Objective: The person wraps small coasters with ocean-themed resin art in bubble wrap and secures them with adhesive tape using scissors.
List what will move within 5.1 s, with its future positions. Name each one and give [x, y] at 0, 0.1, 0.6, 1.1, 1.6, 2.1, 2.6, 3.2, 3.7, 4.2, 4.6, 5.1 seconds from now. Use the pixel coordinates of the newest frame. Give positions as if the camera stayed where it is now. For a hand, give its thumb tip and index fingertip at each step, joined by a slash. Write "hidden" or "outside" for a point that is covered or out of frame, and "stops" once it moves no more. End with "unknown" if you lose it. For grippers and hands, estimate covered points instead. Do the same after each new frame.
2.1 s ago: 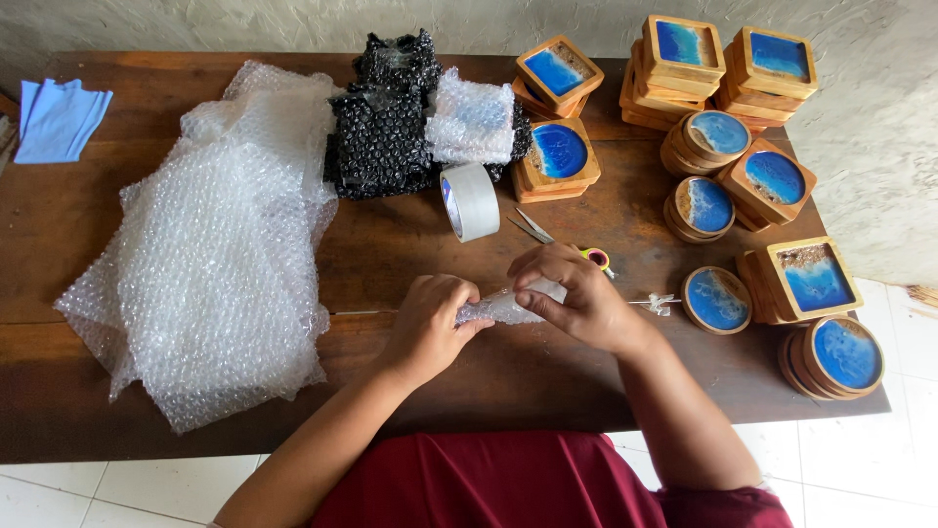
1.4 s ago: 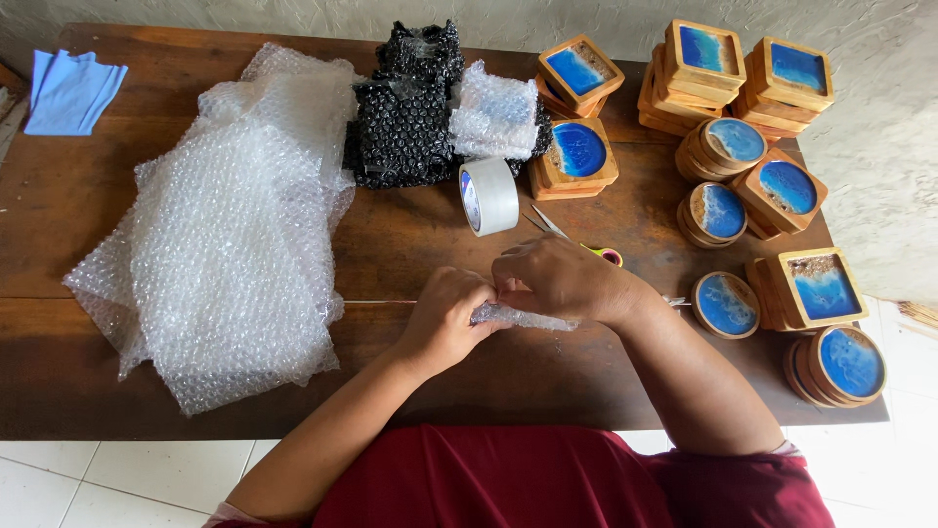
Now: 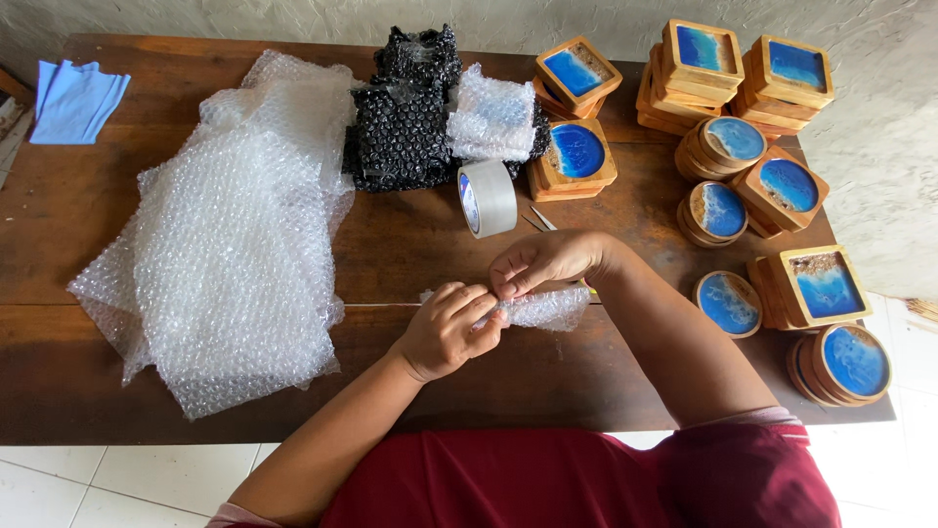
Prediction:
coaster in clear bubble wrap: [520, 308] [520, 314] [523, 312] [522, 304] [483, 302] [492, 295] [509, 305] stops
strip of clear tape: [504, 296] [507, 295] [509, 294] [531, 287] [553, 281] [530, 300] [530, 264] [554, 307] [518, 346] [497, 368] [494, 371] hidden
left hand: [498, 322]/[502, 321] [502, 325]/[508, 320] [502, 322]/[513, 303] [502, 314]/[500, 291] [487, 280]/[491, 246] [485, 311]/[482, 282] [491, 304]/[497, 283] [486, 310]/[490, 283] [483, 303]/[485, 296] [480, 305]/[485, 308] [486, 311]/[478, 314] [489, 303]/[471, 296]
right hand: [500, 296]/[509, 302] [504, 283]/[512, 296] [505, 287]/[507, 295] [559, 221]/[554, 221] [570, 280]/[526, 267] [552, 296]/[517, 254] [550, 260]/[532, 222] [558, 306]/[540, 246] [532, 346]/[526, 266] [512, 367]/[513, 277] [508, 372]/[510, 287] [513, 301]/[511, 279]

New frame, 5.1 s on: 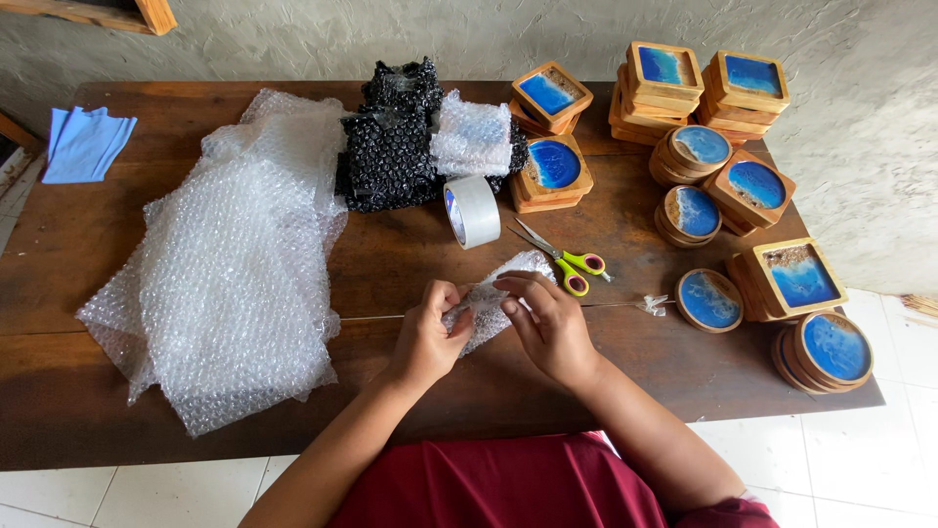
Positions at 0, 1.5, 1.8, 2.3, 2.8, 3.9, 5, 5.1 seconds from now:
coaster in clear bubble wrap: [491, 304] [489, 333] [487, 320] [487, 317] [503, 316] [495, 343] [504, 342] [504, 342]
roll of clear tape: [471, 213] [471, 213] [471, 213] [471, 213] [471, 213] [471, 213] [498, 241] [502, 256]
left hand: [478, 309]/[460, 303] [476, 320]/[474, 301] [472, 306]/[470, 288] [475, 306]/[468, 292] [466, 298]/[457, 278] [473, 303]/[478, 294] [496, 251]/[477, 212] [498, 269]/[481, 228]
right hand: [498, 303]/[496, 283] [488, 358]/[483, 327] [486, 386]/[487, 328] [494, 355]/[479, 330] [513, 307]/[513, 303] [494, 301]/[508, 290] [520, 229]/[534, 203] [515, 239]/[526, 215]

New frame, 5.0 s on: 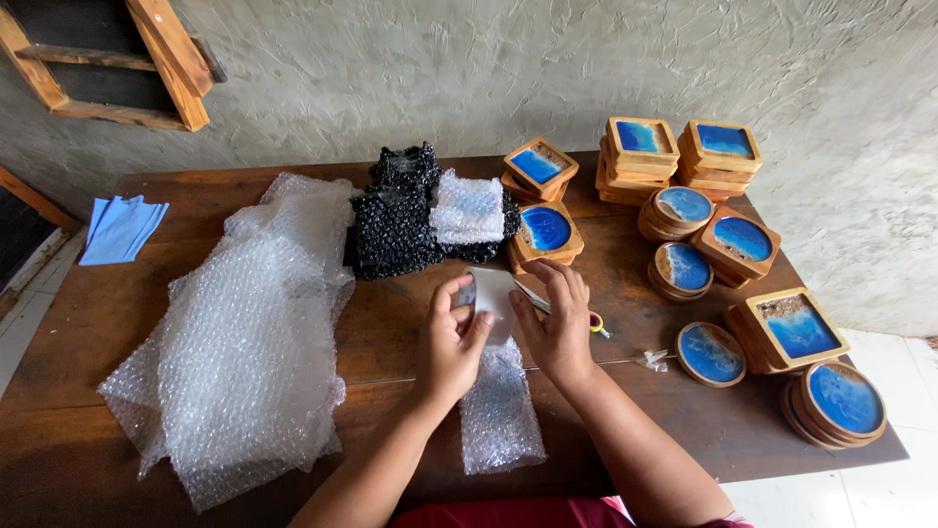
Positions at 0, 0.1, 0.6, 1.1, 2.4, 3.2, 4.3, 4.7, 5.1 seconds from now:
roll of clear tape: [491, 305] [495, 319] [491, 330] [493, 334] [502, 390] [481, 372] [462, 379] [472, 391] [476, 396]
yellow-green handled scissors: [564, 312] [564, 312] [564, 312] [564, 312] [564, 312] [564, 312] [573, 330] [564, 350] [561, 350]
left hand: [490, 314]/[472, 277] [493, 331]/[476, 292] [486, 340]/[467, 297] [496, 351]/[480, 298] [522, 401]/[520, 342] [494, 380]/[489, 309] [473, 383]/[475, 306] [483, 396]/[492, 321] [491, 406]/[502, 332]
right hand: [511, 292]/[522, 268] [507, 302]/[516, 279] [499, 307]/[505, 312] [521, 297]/[523, 306] [519, 319]/[522, 332] [579, 336]/[589, 317] [598, 366]/[582, 334] [596, 387]/[575, 359] [597, 385]/[573, 360]

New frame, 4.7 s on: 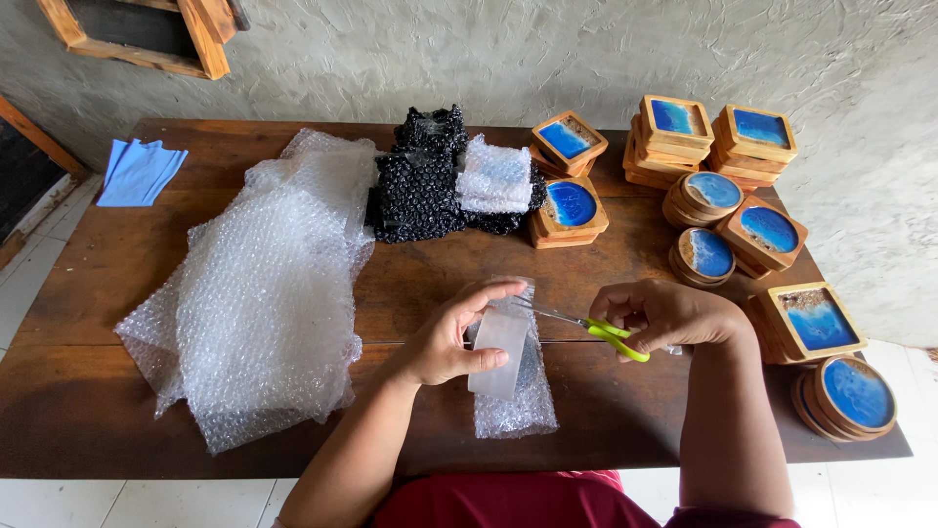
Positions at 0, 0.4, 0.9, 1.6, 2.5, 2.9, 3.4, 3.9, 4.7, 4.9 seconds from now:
roll of clear tape: [498, 353] [500, 359] [503, 363] [501, 366] [499, 367] [501, 369] [505, 376] [506, 435] [500, 433] [508, 416]
strip of clear tape: hidden hidden hidden hidden hidden hidden [520, 290] [518, 284] [494, 264] [474, 254]
left hand: [508, 360]/[522, 287] [515, 370]/[530, 299] [513, 372]/[532, 302] [513, 369]/[533, 307] [511, 368]/[527, 301] [512, 373]/[531, 305] [507, 369]/[524, 297] [503, 341]/[520, 286] [481, 306]/[491, 258] [464, 291]/[469, 247]
right hand: [616, 362]/[596, 334] [618, 360]/[594, 334] [616, 358]/[590, 336] [618, 356]/[597, 337] [610, 362]/[597, 348] [613, 364]/[599, 351] [605, 358]/[589, 346] [612, 358]/[601, 340] [525, 408]/[495, 384] [524, 372]/[505, 366]

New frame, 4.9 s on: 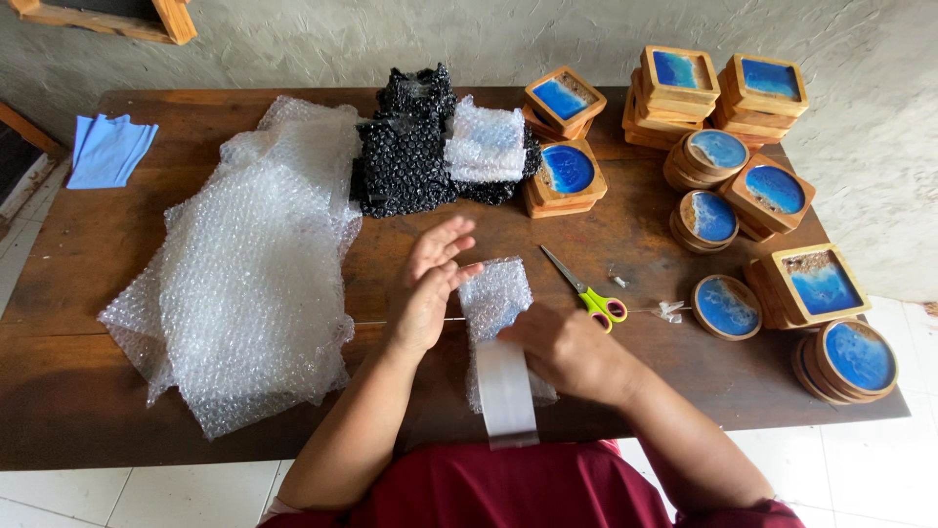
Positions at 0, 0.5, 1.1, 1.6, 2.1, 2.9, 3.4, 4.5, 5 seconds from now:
coaster in clear bubble wrap: [503, 329] [503, 329] [503, 329] [503, 329] [503, 329] [510, 342] [508, 341] [517, 352] [512, 356]
roll of clear tape: [506, 392] [492, 217] [492, 227] stops
strip of clear tape: [466, 224] [413, 211] [447, 220] [491, 254] [551, 232] [515, 265] [511, 265] [508, 293] hidden
left hand: [457, 265]/[460, 218] [419, 246]/[403, 206] [446, 250]/[441, 218] [487, 271]/[492, 239] [479, 283]/[484, 291] [495, 311]/[491, 306] [495, 297]/[473, 272] [503, 349]/[497, 328] [509, 359]/[493, 328]
right hand: [522, 346]/[502, 340] [521, 219]/[531, 221] [523, 230]/[530, 220] [497, 246]/[495, 234] [546, 239]/[545, 242] [524, 272]/[524, 279] [523, 274]/[521, 284] [523, 293]/[512, 287] [519, 312]/[518, 311]

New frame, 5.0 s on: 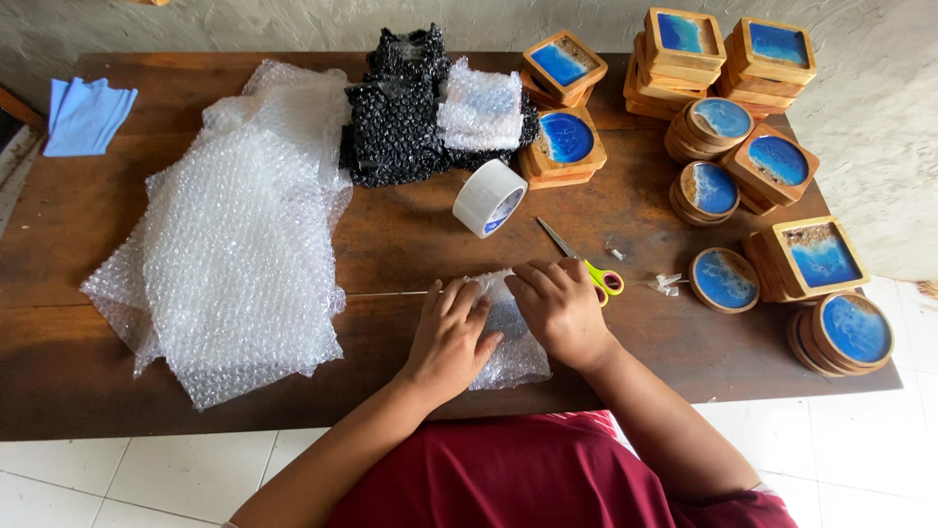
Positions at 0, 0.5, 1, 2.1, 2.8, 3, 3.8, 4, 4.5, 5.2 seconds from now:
roll of clear tape: [490, 198] [490, 198] [490, 198] [494, 197] [486, 219] [483, 220] [489, 227] [491, 230] stops
yellow-green handled scissors: [582, 265] [582, 265] [582, 265] [583, 258] [584, 268] [585, 264] [536, 211] [536, 214] [528, 228] [581, 230]
left hand: [502, 334]/[486, 304] [497, 338]/[485, 299] [488, 335]/[489, 288] [464, 228]/[474, 202] [483, 195]/[483, 197] [480, 196]/[483, 199] [491, 195]/[489, 199] [495, 193]/[492, 199] stops
right hand: [512, 287]/[511, 285] [509, 308]/[503, 301] [515, 330]/[502, 319] [571, 263]/[570, 254] [590, 296]/[601, 286] [581, 289]/[602, 274] [491, 235]/[516, 214] [493, 241]/[516, 219] [487, 259]/[510, 231] [591, 260]/[577, 219]

